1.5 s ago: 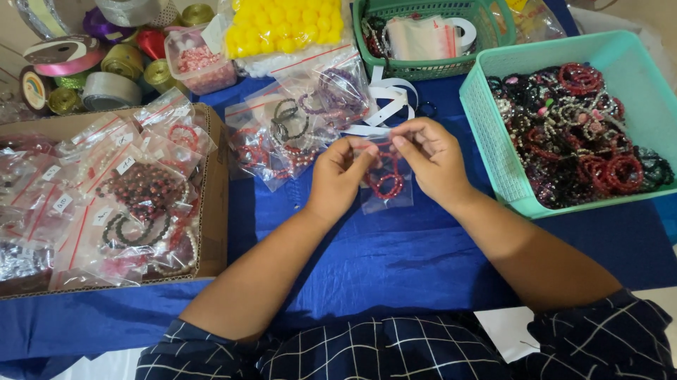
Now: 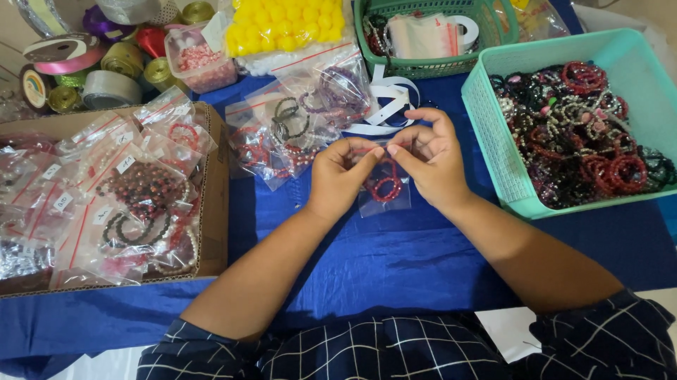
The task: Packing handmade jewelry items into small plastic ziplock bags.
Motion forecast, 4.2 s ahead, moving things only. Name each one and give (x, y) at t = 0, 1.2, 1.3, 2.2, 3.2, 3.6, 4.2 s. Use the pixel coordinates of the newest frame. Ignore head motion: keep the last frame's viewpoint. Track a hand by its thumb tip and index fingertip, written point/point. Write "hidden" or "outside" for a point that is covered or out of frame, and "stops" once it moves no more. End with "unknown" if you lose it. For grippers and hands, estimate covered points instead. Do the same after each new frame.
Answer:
ziplock bag with red bead bracelets: (384, 183) (384, 183) (385, 186) (373, 171) (256, 119) (237, 109) (233, 120)
left hand: (378, 154)/(378, 150) (369, 152)/(373, 152) (373, 155)/(375, 155) (351, 138)/(363, 139) (369, 172)/(369, 163) (367, 170)/(365, 168) (378, 165)/(369, 163)
right hand: (394, 148)/(408, 113) (390, 152)/(411, 110) (386, 155)/(405, 111) (404, 132)/(426, 112) (284, 100)/(281, 89) (261, 95)/(263, 85) (352, 55)/(358, 50)

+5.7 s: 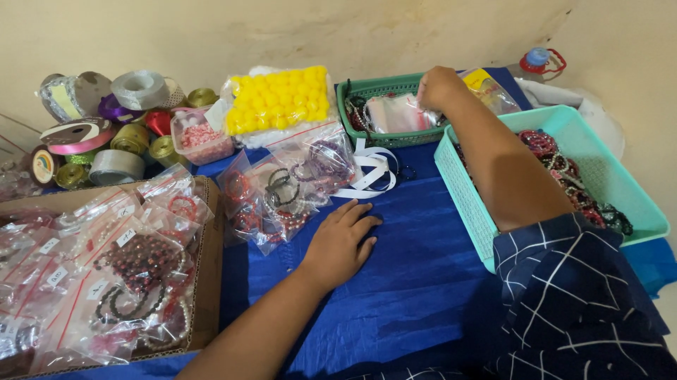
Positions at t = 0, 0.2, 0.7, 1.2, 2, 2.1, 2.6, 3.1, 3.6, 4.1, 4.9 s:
small clear ziplock bag: (407, 111) (407, 108) (402, 122) (370, 219) (360, 225) (358, 225) (362, 233) (365, 242) (364, 250) (360, 247) (355, 246)
left hand: (372, 242)/(378, 221) (372, 240)/(378, 220) (370, 230)/(367, 202) (360, 225)/(350, 215) (356, 229)/(341, 218) (368, 238)/(356, 228) (361, 233)/(358, 230) (363, 237)/(360, 234) (361, 241)/(360, 234) (357, 231)/(348, 234) (352, 221)/(353, 226)
right hand: (421, 108)/(422, 102) (424, 99)/(423, 97) (393, 133)/(396, 129) (369, 214)/(368, 204) (376, 222)/(374, 221) (376, 225)/(373, 224) (370, 234)/(374, 232) (370, 233)/(374, 234) (375, 226)/(382, 224) (374, 241)/(365, 231) (371, 235)/(368, 228)

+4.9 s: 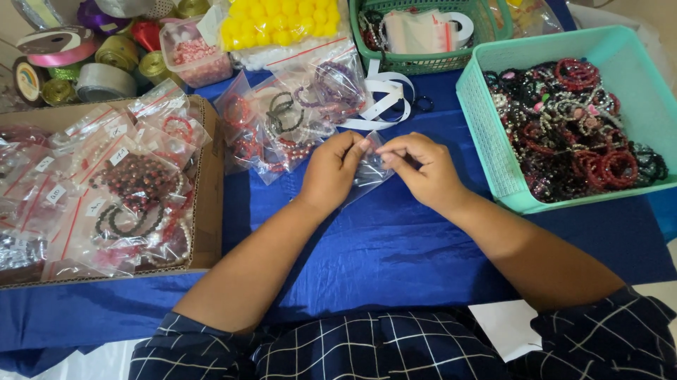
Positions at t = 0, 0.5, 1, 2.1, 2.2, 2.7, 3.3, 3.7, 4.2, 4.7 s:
small clear ziplock bag: (368, 169) (367, 173) (377, 168) (378, 157) (378, 159) (378, 162) (381, 161) (381, 160) (382, 161) (398, 175)
silver bead bracelets with pink charms: (581, 111) (581, 111) (581, 111) (581, 111) (581, 111) (581, 111) (581, 111) (590, 109) (585, 106) (620, 94)
left hand: (366, 143)/(367, 150) (367, 142)/(368, 147) (399, 191)/(380, 149) (370, 168)/(378, 134) (373, 172)/(377, 130) (390, 179)/(382, 135) (389, 175)/(378, 135) (387, 173)/(377, 134) (387, 174)/(377, 136) (407, 197)/(399, 130)
right hand: (385, 158)/(383, 151) (381, 165)/(384, 160) (380, 177)/(382, 149) (386, 164)/(384, 145) (385, 168)/(384, 146) (383, 160)/(381, 148) (547, 106)/(553, 93) (587, 121)/(590, 117) (580, 115)/(586, 112) (612, 72)/(607, 70)

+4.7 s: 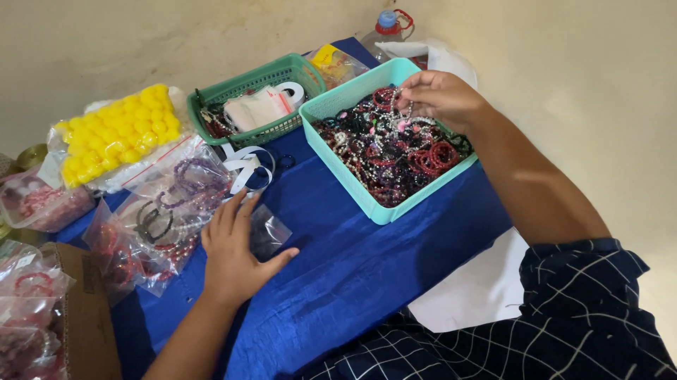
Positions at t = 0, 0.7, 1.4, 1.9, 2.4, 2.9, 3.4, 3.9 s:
small clear ziplock bag: (264, 232) (264, 232) (264, 232) (249, 248) (228, 255) stops
silver bead bracelets with pink charms: (402, 111) (409, 112) (361, 118) (300, 147) (203, 255) (205, 277) (227, 259) (226, 260)
left hand: (291, 248)/(254, 195) (379, 124)/(374, 119) (351, 125)/(348, 118) (263, 244)/(255, 225) (230, 243)/(265, 239) (231, 251)/(243, 236) (248, 253)/(244, 228) (257, 258)/(261, 237)
right hand: (406, 92)/(403, 91) (408, 93)/(406, 91) (361, 123)/(361, 127) (311, 113)/(311, 122) (246, 210)/(245, 216) (256, 290)/(248, 287) (273, 233)/(269, 231) (276, 236)/(266, 227)

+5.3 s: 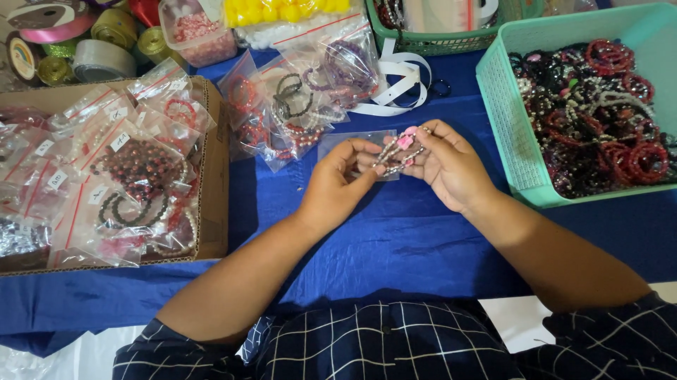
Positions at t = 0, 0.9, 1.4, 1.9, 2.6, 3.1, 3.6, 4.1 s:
small clear ziplock bag: (357, 148) (380, 148) (380, 151) (381, 153) (383, 152) (382, 153) (369, 142) (387, 155)
silver bead bracelets with pink charms: (400, 151) (423, 132) (404, 153) (402, 154) (391, 151) (385, 156) (371, 143) (390, 158)
left hand: (381, 170)/(380, 152) (386, 178)/(376, 114) (387, 176)/(379, 109) (390, 179)/(387, 111) (392, 177)/(386, 110) (393, 175)/(383, 111) (386, 155)/(366, 97) (385, 148)/(378, 119)
right hand: (423, 131)/(418, 134) (430, 119)/(432, 108) (409, 148)/(405, 143) (417, 149)/(418, 124) (412, 146)/(413, 125) (407, 164)/(418, 94) (392, 168)/(407, 115) (410, 143)/(422, 109)

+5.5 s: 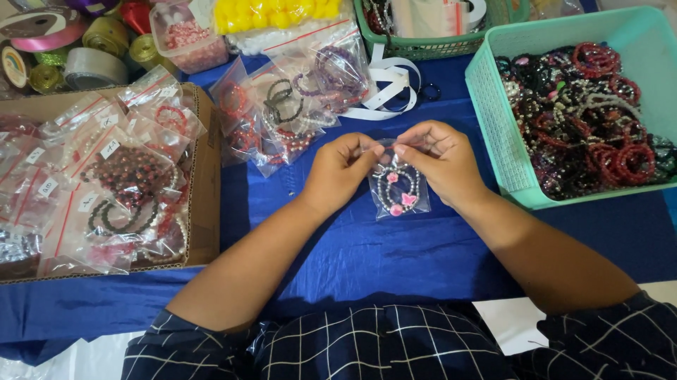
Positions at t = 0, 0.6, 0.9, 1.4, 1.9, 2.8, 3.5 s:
small clear ziplock bag: (398, 184) (398, 186) (399, 188) (379, 164) (390, 170) (386, 135) (268, 76)
silver bead bracelets with pink charms: (398, 189) (397, 193) (397, 196) (379, 175) (390, 180) (384, 144) (270, 77)
left hand: (380, 152)/(383, 154) (382, 156)/(385, 157) (386, 159)/(386, 161) (362, 138)/(363, 144) (366, 141)/(368, 143) (370, 140)/(365, 117) (381, 175)/(386, 152)
right hand: (400, 150)/(402, 141) (396, 155)/(401, 133) (398, 157)/(408, 135) (420, 130)/(440, 106) (408, 138)/(432, 114) (403, 143)/(419, 126) (284, 60)/(279, 47)

